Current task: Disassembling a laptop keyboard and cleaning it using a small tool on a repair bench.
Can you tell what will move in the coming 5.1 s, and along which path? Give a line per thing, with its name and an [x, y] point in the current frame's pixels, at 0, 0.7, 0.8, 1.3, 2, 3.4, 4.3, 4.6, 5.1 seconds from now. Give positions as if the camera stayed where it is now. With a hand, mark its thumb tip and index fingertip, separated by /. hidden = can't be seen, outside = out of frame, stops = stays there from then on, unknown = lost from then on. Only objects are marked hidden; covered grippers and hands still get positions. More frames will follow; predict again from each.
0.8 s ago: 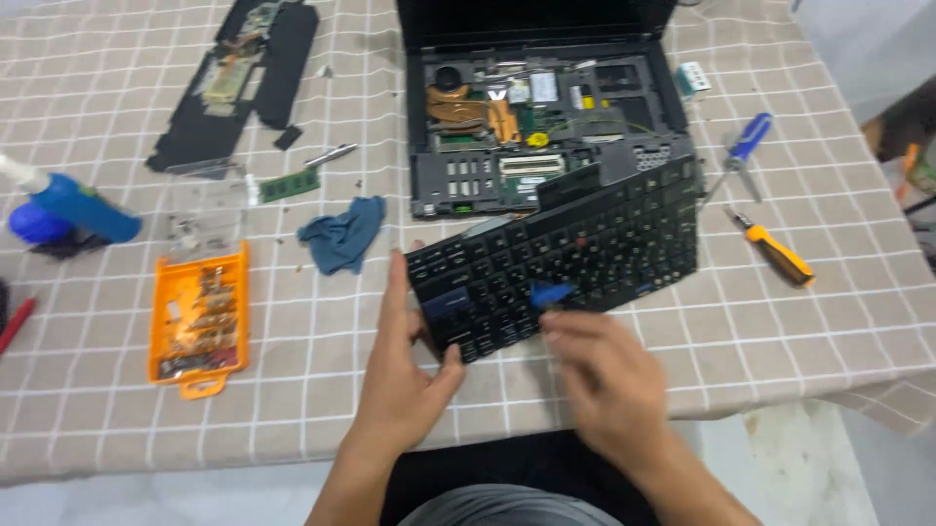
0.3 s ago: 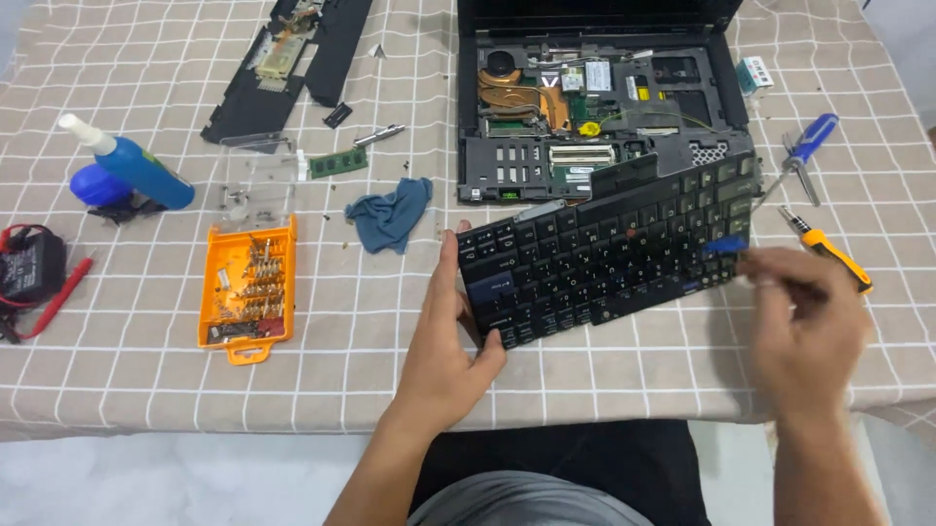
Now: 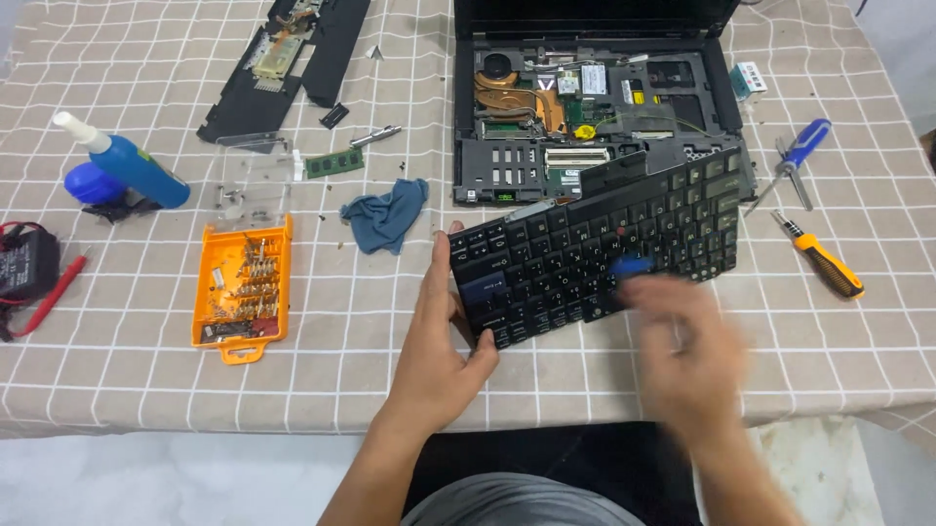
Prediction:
black laptop keyboard: [597, 248] [597, 246] [598, 248] [597, 247] [597, 248] [570, 236] [592, 234] stops
small blue-bristled brush: [633, 279] [711, 246] [615, 277] [619, 260] [612, 268] [721, 211] [478, 310] [558, 273] [512, 277]
left hand: [494, 332]/[440, 234] [490, 331]/[441, 231] [489, 331]/[442, 233] [487, 331]/[443, 234] [487, 331]/[440, 237] [487, 329]/[417, 237] [490, 326]/[432, 233] stops
right hand: [652, 313]/[638, 308] [732, 268]/[722, 265] [643, 316]/[635, 318] [643, 285]/[637, 277] [645, 287]/[642, 274] [750, 233]/[740, 223] [501, 337]/[492, 335] [581, 284]/[572, 277] [538, 297]/[534, 292]

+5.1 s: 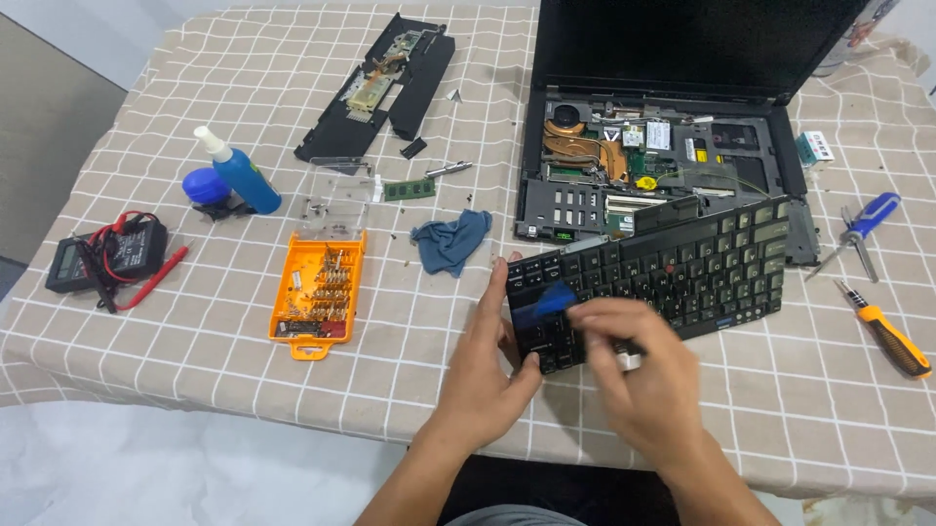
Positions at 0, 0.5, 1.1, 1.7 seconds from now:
black laptop keyboard: [648, 282] [647, 280] [640, 280] [668, 349]
small blue-bristled brush: [567, 310] [600, 296] [657, 277] [822, 383]
left hand: [535, 358]/[499, 261] [532, 357]/[496, 260] [535, 352]/[488, 256] [563, 373]/[565, 377]
right hand: [591, 331]/[588, 326] [622, 316]/[620, 307] [690, 290]/[684, 279] [881, 291]/[819, 285]

